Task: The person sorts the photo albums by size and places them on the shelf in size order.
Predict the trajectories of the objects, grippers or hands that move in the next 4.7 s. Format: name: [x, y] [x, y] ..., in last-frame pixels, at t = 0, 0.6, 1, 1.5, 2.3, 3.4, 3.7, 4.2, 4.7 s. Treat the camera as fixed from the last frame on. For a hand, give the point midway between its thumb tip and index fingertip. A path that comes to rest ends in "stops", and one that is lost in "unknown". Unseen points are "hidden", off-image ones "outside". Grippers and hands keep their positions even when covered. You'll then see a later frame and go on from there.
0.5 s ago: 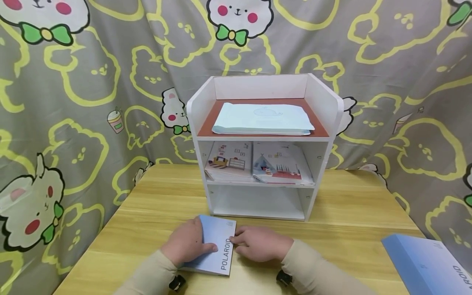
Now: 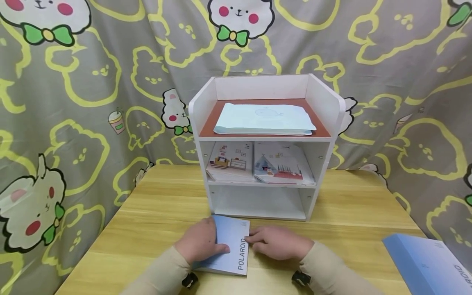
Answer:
blue Polaroid photo album stack: [225, 244] [245, 244] [253, 245] [260, 246] [260, 246] [260, 245] [260, 244] [257, 243] [250, 237]
left hand: [221, 236] [240, 236] [247, 237] [253, 238] [251, 233] [244, 246] [247, 245] [243, 240] [236, 234]
right hand: [248, 244] [268, 244] [276, 244] [283, 245] [284, 237] [281, 246] [278, 247] [273, 243] [266, 237]

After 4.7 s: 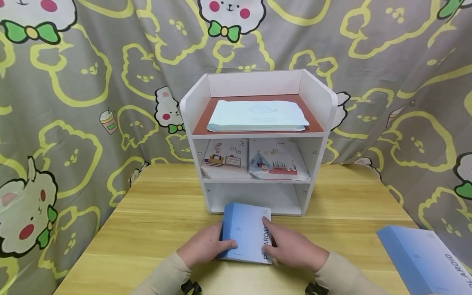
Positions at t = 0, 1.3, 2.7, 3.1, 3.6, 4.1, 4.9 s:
blue Polaroid photo album stack: [246, 234] [232, 218] [232, 212] [233, 212] [232, 212] [232, 212] [232, 203]
left hand: [233, 231] [217, 219] [217, 223] [220, 238] [222, 253] [221, 252] [223, 237]
right hand: [263, 234] [246, 225] [245, 219] [243, 236] [240, 249] [239, 248] [239, 235]

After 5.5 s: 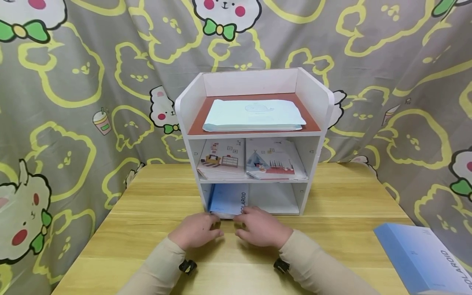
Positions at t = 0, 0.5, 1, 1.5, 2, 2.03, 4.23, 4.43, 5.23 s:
blue Polaroid photo album stack: [420, 259] [420, 259] [420, 259] [420, 259] [420, 259] [420, 259] hidden hidden [347, 252]
left hand: [222, 230] [221, 229] [220, 228] [224, 227] [240, 227] [242, 227] [335, 242] [346, 244] [344, 243]
right hand: [234, 229] [236, 226] [239, 227] [242, 225] [256, 225] [257, 225] unknown

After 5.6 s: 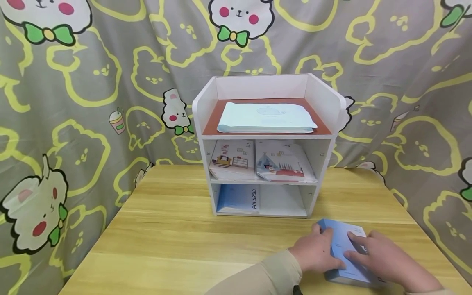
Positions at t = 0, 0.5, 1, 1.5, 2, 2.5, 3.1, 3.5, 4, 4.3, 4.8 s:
blue Polaroid photo album stack: [347, 252] [337, 249] [327, 247] [316, 245] [301, 243] [289, 241] [288, 240] [288, 240] [288, 239] [289, 235] [289, 229]
left hand: [343, 249] [333, 247] [322, 245] [310, 244] [292, 241] [279, 239] [270, 240] [273, 239] [274, 240] [274, 236] [274, 229]
right hand: [348, 247] [338, 245] [328, 243] [318, 242] [301, 241] [290, 239] [301, 245] [302, 245] [303, 244] [304, 241] [303, 233]

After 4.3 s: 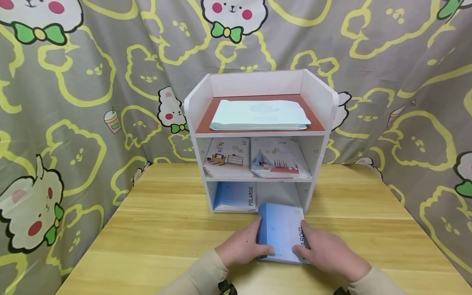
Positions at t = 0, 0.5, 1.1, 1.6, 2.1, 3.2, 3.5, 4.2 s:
blue Polaroid photo album stack: [282, 233] [283, 226] [283, 215] [283, 205] [283, 204] [283, 203] stops
left hand: [269, 234] [270, 227] [270, 216] [269, 212] [270, 217] [281, 237] [278, 240] [277, 237]
right hand: [299, 238] [298, 230] [294, 226] [296, 218] [299, 217] [291, 232] [289, 236] [288, 230]

